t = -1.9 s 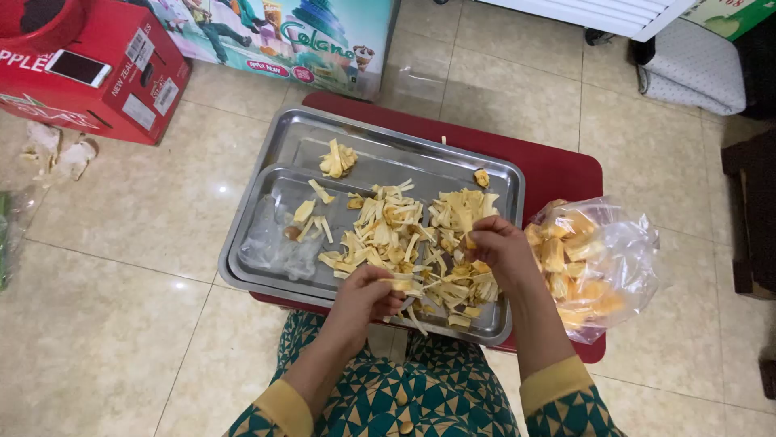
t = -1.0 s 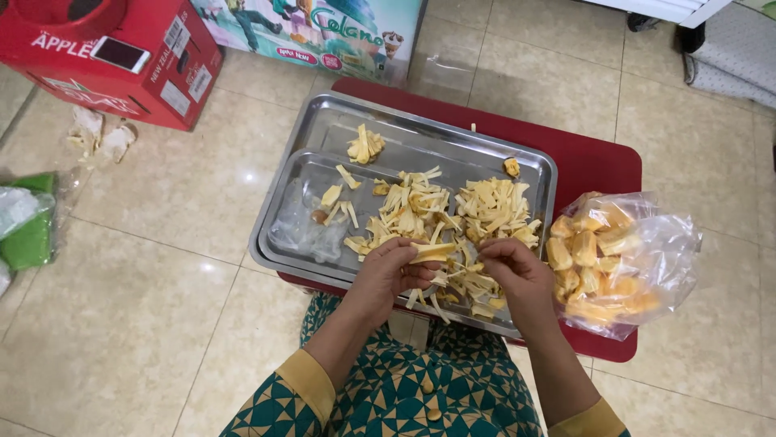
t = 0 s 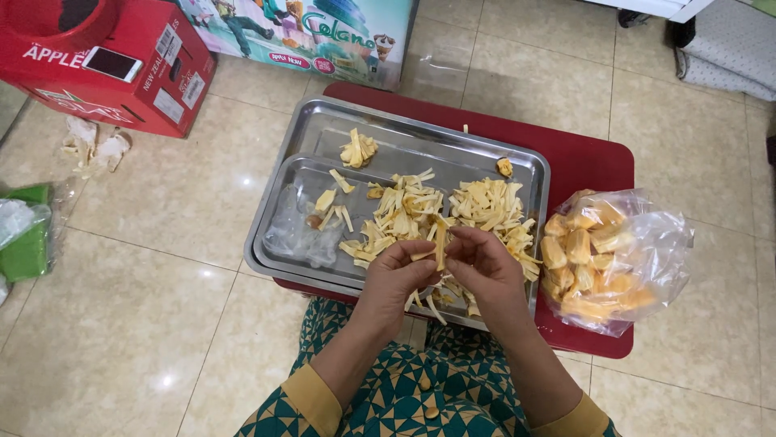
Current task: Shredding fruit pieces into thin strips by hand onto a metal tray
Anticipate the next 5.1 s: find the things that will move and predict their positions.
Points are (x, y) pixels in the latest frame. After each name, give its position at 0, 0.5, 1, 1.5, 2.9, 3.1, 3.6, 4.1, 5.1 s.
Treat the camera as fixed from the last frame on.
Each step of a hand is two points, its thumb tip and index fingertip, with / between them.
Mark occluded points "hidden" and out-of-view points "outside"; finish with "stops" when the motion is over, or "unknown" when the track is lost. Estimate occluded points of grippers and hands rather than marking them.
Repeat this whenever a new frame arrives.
long yellow jackfruit strip: (440, 243) (446, 255) (444, 267) (439, 269) (434, 273) (439, 276) (448, 283) (447, 275) (459, 290)
left hand: (432, 263)/(434, 249) (440, 270)/(440, 252) (437, 270)/(438, 264) (436, 270)/(437, 268) (431, 274)/(434, 274) (436, 276)/(439, 277) (444, 284)/(449, 277) (446, 282)/(446, 276) (439, 282)/(445, 282)
right hand: (446, 264)/(451, 229) (454, 261)/(455, 247) (453, 269)/(448, 259) (447, 276)/(447, 262) (485, 262)/(494, 254) (492, 248)/(482, 245) (458, 273)/(453, 270) (451, 281)/(449, 274) (476, 284)/(473, 274)

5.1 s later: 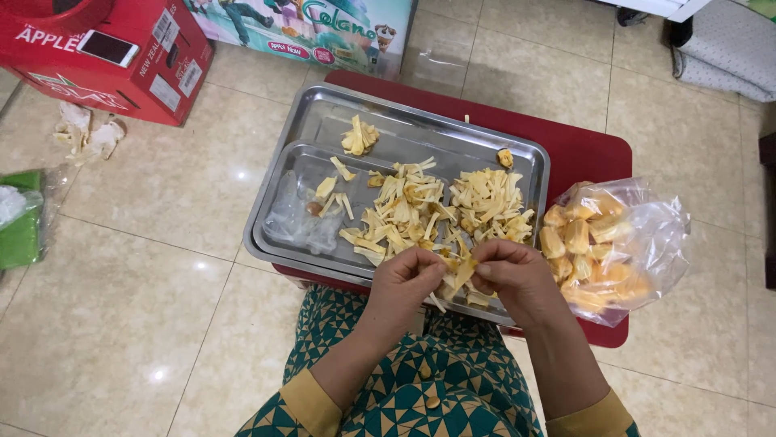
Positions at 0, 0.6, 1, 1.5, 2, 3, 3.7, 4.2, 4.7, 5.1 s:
long yellow jackfruit strip: (461, 274) (535, 264) (520, 265) (518, 264) (521, 265) hidden (370, 224) (397, 243) (496, 240) (484, 252)
left hand: (441, 266)/(447, 266) (486, 253)/(472, 266) (520, 269)/(509, 263) (511, 267)/(513, 272) (490, 256)/(493, 268) (436, 250)/(433, 254) (374, 222)/(374, 216) (392, 243)/(396, 231) (484, 240)/(486, 241) (483, 260)/(484, 263)
right hand: (478, 269)/(474, 260) (559, 259)/(553, 250) (538, 259)/(540, 251) (518, 262)/(523, 264) (521, 270)/(522, 271) (486, 206)/(489, 207) (512, 194)/(504, 190) (508, 193)/(511, 179) (516, 248)/(522, 251) (495, 252)/(494, 248)

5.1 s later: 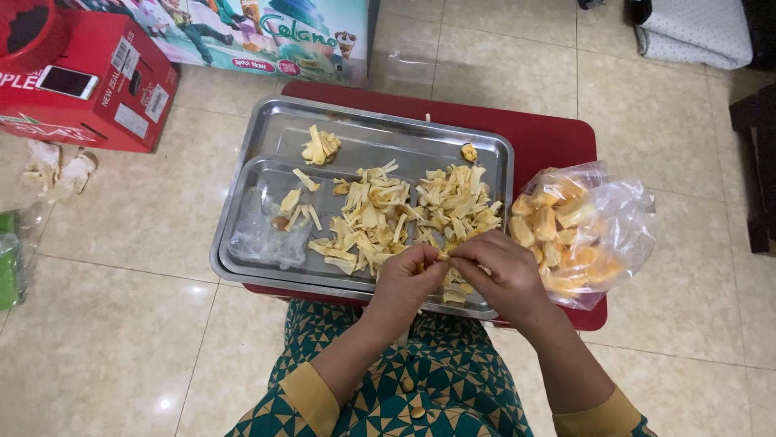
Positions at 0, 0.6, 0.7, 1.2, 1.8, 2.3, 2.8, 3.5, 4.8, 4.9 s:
long yellow jackfruit strip: (444, 255) (437, 258) (418, 251) (311, 185) hidden hidden hidden hidden hidden hidden
pale flat jackfruit piece: hidden hidden hidden hidden hidden hidden (463, 206) (459, 212) (442, 213) (443, 211)
left hand: (446, 263)/(447, 266) (427, 259)/(425, 256) (412, 252)/(406, 251) (306, 170)/(306, 171) (324, 118)/(315, 120) (332, 122)/(309, 111) (418, 202)/(421, 191) (451, 218)/(453, 203) (443, 223)/(442, 217) (443, 224)/(441, 217)
right hand: (452, 255)/(450, 251) (492, 229)/(492, 231) (494, 230)/(495, 233) (479, 261)/(486, 250) (482, 245)/(486, 236) (474, 218)/(476, 212) (466, 204)/(473, 204) (462, 223)/(466, 220) (451, 219)/(453, 214) (449, 218)/(451, 214)

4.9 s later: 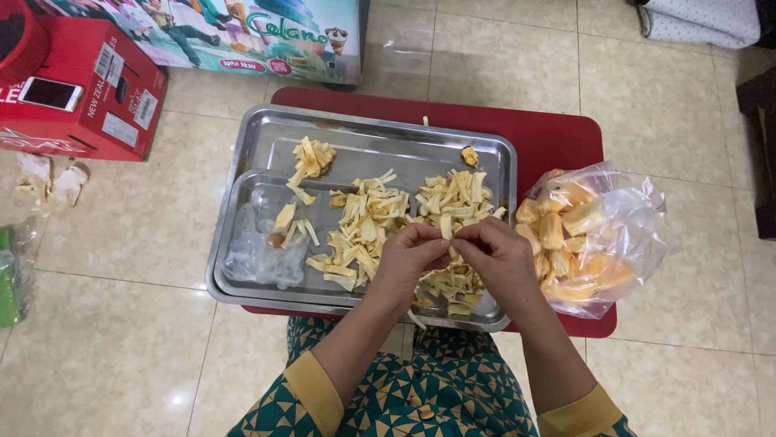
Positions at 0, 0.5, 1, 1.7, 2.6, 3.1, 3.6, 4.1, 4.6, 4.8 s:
pale flat jackfruit piece: (446, 231) (454, 235) (429, 237) hidden hidden hidden hidden hidden hidden hidden
orange jackfruit piece with pale fibers: hidden hidden hidden hidden hidden hidden hidden (439, 181) (483, 211) (464, 231)
left hand: (447, 244)/(444, 235) (452, 247)/(449, 240) (425, 244)/(423, 238) (292, 160)/(293, 159) (302, 215)/(301, 185) (289, 245)/(288, 219) (321, 254)/(323, 229) (306, 267)/(308, 243) (353, 262)/(361, 242) (432, 249)/(429, 228)
right hand: (454, 240)/(455, 235) (458, 242)/(459, 242) (480, 240)/(480, 237) (473, 250)/(474, 245) (438, 213)/(429, 200) (489, 254)/(472, 240) (467, 201)/(475, 196) (444, 190)/(444, 176) (490, 224)/(483, 202) (472, 241)/(464, 221)

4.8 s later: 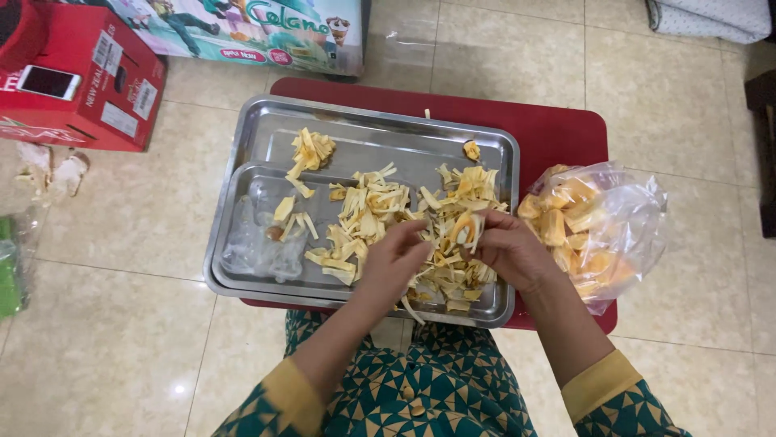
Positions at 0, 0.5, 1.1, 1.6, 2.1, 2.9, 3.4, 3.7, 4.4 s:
orange jackfruit piece with pale fibers: (464, 229) (449, 240) (449, 248) (445, 251) (442, 253) (435, 251) (435, 252) (436, 249) (441, 257)
left hand: (431, 247)/(428, 226) (438, 242)/(437, 237) (435, 242)/(444, 241) (440, 255)/(444, 248) (451, 262)/(445, 248) (429, 244)/(431, 242) (429, 246)/(430, 244) (443, 258)/(434, 250) (441, 268)/(441, 252)
right hand: (472, 240)/(465, 219) (462, 235)/(452, 219) (459, 246)/(455, 233) (453, 245)/(449, 239) (454, 247)/(448, 238) (446, 254)/(446, 243) (452, 258)/(455, 239) (451, 251)/(449, 250) (468, 249)/(457, 239)

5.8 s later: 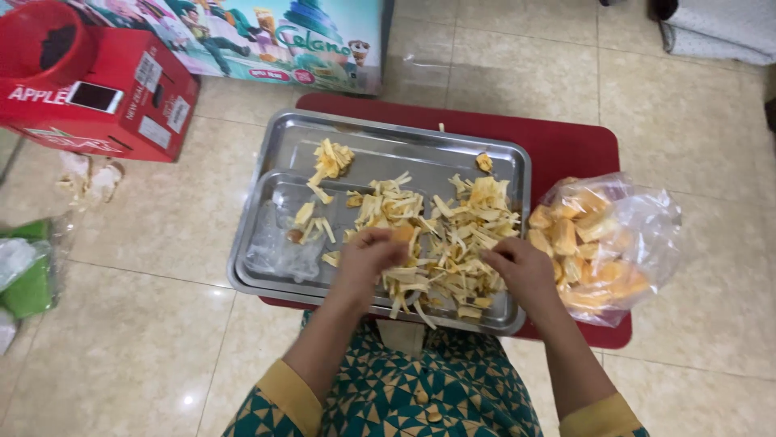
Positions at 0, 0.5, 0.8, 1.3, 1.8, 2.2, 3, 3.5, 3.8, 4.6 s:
orange jackfruit piece with pale fibers: (401, 233) (317, 160) (317, 164) hidden hidden hidden hidden hidden hidden hidden
stringy pale jackfruit clump: hidden hidden hidden hidden (406, 206) (439, 202) (439, 235) (428, 253) (444, 267) (473, 284)
left hand: (400, 245)/(392, 237) (313, 169)/(313, 163) (320, 168)/(311, 158) (306, 231)/(304, 212) (314, 247)/(313, 226) (327, 263)/(333, 247) (405, 244)/(412, 237) (424, 249)/(432, 250) (440, 260)/(446, 259) (470, 269)/(468, 269)
right hand: (480, 252)/(490, 253) (491, 274)/(494, 262) (465, 245)/(470, 233) (446, 209)/(439, 201) (407, 221)/(410, 205) (454, 202)/(451, 202) (464, 234)/(463, 235) (436, 246)/(429, 229) (448, 248)/(443, 241) (478, 269)/(471, 255)

